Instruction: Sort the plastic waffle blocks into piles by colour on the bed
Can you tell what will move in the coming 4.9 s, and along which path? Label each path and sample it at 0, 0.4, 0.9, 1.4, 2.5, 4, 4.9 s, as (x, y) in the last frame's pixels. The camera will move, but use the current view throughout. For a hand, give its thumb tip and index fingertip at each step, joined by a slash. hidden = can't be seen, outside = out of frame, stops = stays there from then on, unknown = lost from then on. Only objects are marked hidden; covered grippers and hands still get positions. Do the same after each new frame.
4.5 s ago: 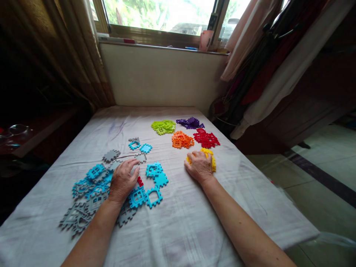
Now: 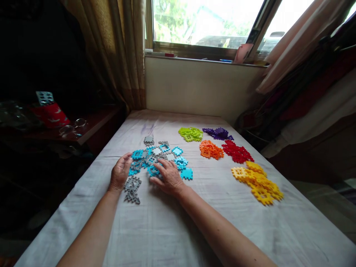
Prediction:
heap of grey and blue waffle blocks: (150, 165) (156, 165) (154, 170) (152, 183) (151, 173) stops
left hand: (131, 157)/(132, 154) (133, 156)/(134, 152) (131, 157)/(133, 152) (141, 161)/(140, 155) (131, 160)/(130, 155) (142, 164)/(143, 159) (139, 161)/(140, 158)
right hand: (151, 179)/(153, 164) (167, 144)/(171, 137) (150, 138)/(152, 135) (145, 160)/(142, 157) (161, 167)/(161, 159) (185, 169)/(180, 164) (204, 166)/(199, 163)

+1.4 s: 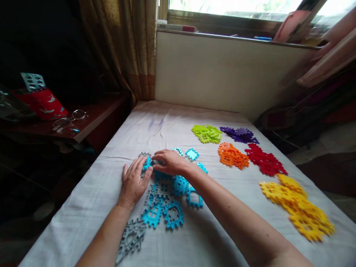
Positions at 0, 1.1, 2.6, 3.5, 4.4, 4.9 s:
heap of grey and blue waffle blocks: (160, 193) (159, 183) (163, 181) (160, 182) stops
solid blue waffle block: hidden hidden (194, 180) (194, 180) (194, 178) (199, 186)
left hand: (149, 168)/(147, 159) (136, 170)/(135, 159) (150, 175)/(151, 167) (146, 171)/(147, 165) stops
right hand: (152, 167)/(150, 162) (174, 179)/(172, 168) (204, 185)/(197, 176) (227, 180)/(220, 176) (197, 188)/(188, 172) (196, 193)/(199, 180)

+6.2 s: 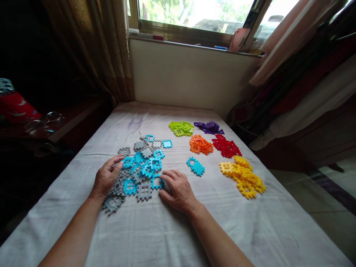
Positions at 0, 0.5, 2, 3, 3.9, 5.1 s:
blue arch waffle block: (158, 182) (182, 166) (188, 167) (188, 167) hidden hidden
blue window waffle block: (155, 165) (155, 165) (196, 164) (196, 168) hidden hidden
blue lattice waffle block: hidden (148, 173) (148, 173) (155, 173) (193, 171) hidden
left hand: (122, 163)/(124, 160) (122, 162)/(123, 160) (121, 166)/(123, 162) (143, 187)/(144, 172) (106, 169)/(105, 161) (134, 179)/(135, 167)
right hand: (160, 192)/(158, 178) (183, 171)/(186, 161) (194, 169)/(193, 166) (156, 180)/(157, 171) (160, 186)/(157, 177) (152, 177)/(151, 177)

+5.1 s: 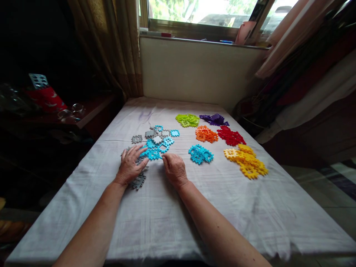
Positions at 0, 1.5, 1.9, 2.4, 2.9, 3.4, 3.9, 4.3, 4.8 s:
blue window waffle block: hidden (143, 151) (143, 151) (142, 149) (156, 152) (162, 159) (167, 164) (169, 164) (202, 151)
left hand: (147, 159)/(147, 150) (162, 171)/(160, 176) (143, 156)/(138, 147) (142, 154)/(140, 144) (152, 160)/(154, 145) (157, 166)/(160, 149) (164, 170)/(165, 152) (165, 171)/(168, 155) (133, 154)/(132, 150)
right hand: (163, 158)/(161, 159) (214, 152)/(214, 150) (210, 153)/(208, 150) (214, 152)/(211, 150) (194, 156)/(189, 153) (186, 161)/(182, 156) (172, 172)/(170, 160) (172, 171)/(171, 161) (206, 149)/(210, 147)

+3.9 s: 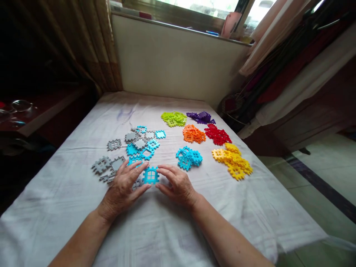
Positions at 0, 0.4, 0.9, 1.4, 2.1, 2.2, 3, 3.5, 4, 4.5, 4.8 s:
blue window waffle block: (151, 176) (154, 174) (190, 154) (187, 156) hidden hidden hidden hidden hidden hidden hidden
blue lattice waffle block: (135, 161) (135, 161) (135, 161) (135, 161) (144, 167) (156, 160) (191, 155) hidden hidden hidden hidden
blue open-frame waffle block: (147, 154) (147, 154) (147, 154) (147, 154) (147, 154) (147, 154) (147, 154) (152, 157) (185, 154) hidden hidden
solid blue waffle block: (132, 150) (132, 150) (132, 150) (132, 150) (132, 150) (132, 150) (132, 150) (132, 150) (134, 150) (133, 155) (149, 159)
left hand: (147, 183)/(148, 163) (149, 184)/(151, 164) (108, 165)/(107, 160) (115, 160)/(114, 155) (104, 147)/(107, 147) (106, 147)/(108, 147) (108, 150)/(110, 148) (109, 150)/(111, 148) (135, 161)/(133, 149) (134, 161)/(131, 162) (143, 159)/(143, 159)
right hand: (157, 185)/(154, 171) (157, 182)/(156, 170) (194, 151)/(198, 149) (195, 153)/(198, 148) (145, 172)/(144, 170) (154, 164)/(153, 163) (162, 153)/(160, 152) (151, 161)/(152, 161) (191, 154)/(192, 154) (175, 150)/(174, 150) (155, 159)/(149, 153)

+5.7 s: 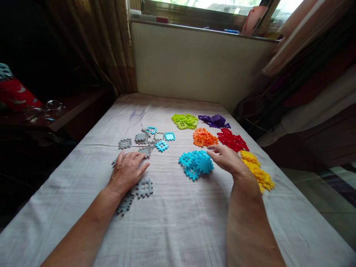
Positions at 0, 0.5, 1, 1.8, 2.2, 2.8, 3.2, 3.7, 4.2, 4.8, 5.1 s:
blue lattice waffle block: (162, 147) (161, 146) (169, 145) (191, 154) hidden hidden hidden hidden hidden hidden hidden
solid blue waffle block: (170, 136) (170, 136) (170, 136) (170, 136) (168, 137) (171, 140) (185, 148) (182, 153) hidden hidden hidden
blue open-frame waffle block: (151, 131) (151, 131) (151, 131) (151, 131) (151, 131) (151, 131) (151, 131) (151, 131) (150, 130) (165, 129) (194, 143)
left hand: (147, 163)/(146, 156) (116, 148)/(117, 147) stops
right hand: (208, 151)/(206, 150) (161, 154)/(162, 148) (167, 149)/(171, 142) (188, 149)/(191, 147) (165, 140)/(170, 137) (172, 143)/(174, 143) (190, 143)/(190, 147) (181, 140)/(181, 142) (154, 134)/(152, 128) (165, 132)/(169, 128) (195, 148)/(195, 141)

